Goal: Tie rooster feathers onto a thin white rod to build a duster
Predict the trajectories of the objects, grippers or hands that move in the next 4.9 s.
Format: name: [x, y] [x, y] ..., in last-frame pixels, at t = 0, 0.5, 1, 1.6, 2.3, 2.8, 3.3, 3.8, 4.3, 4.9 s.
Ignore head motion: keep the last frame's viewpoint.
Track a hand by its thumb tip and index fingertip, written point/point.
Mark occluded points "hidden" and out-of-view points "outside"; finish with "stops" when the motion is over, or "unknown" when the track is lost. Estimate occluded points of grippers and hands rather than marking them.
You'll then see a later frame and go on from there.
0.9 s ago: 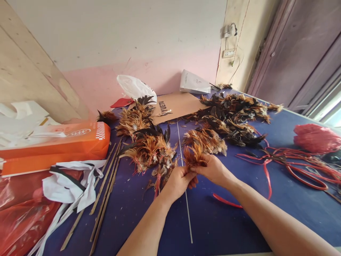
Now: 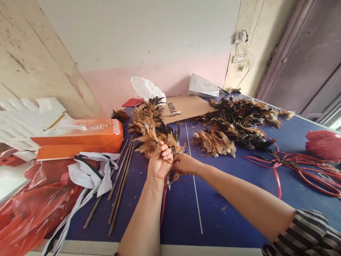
small bunch of brown rooster feathers: [153, 142] [154, 141] [190, 151] [191, 151] [192, 148] [191, 147] [185, 145] [184, 146] [178, 146] [179, 146]
short red plastic string: [164, 199] [169, 200] [199, 181] [205, 180] [205, 177] [200, 177] [198, 178] [199, 174] [214, 157] [204, 171]
left hand: [164, 146]/[161, 143] [164, 146]/[161, 144] [198, 161]/[198, 162] [199, 160]/[200, 161] [198, 158]/[201, 160] [198, 157]/[201, 157] [195, 155]/[197, 156] [194, 155]/[195, 156] [187, 152]/[187, 152] [187, 152]/[187, 152]
right hand: [173, 168]/[172, 172] [174, 167]/[174, 170] [204, 153]/[206, 156] [203, 154]/[203, 154] [204, 154]/[204, 158] [200, 160]/[202, 165] [201, 157]/[203, 162] [202, 154]/[204, 158] [224, 141]/[230, 145] [218, 144]/[215, 146]

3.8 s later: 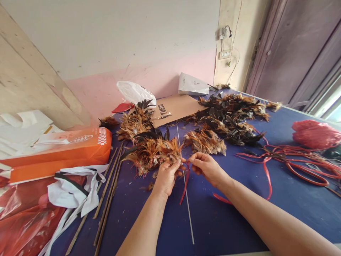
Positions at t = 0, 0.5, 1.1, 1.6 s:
short red plastic string: [186, 182] [201, 161] [190, 178] [210, 174]
left hand: [182, 160]/[184, 160] [174, 157]/[175, 157] [174, 157]/[175, 157] [177, 158]/[179, 158]
right hand: [190, 159]/[193, 162] [211, 142]/[217, 145] [205, 146]/[203, 147] [194, 159]/[194, 163]

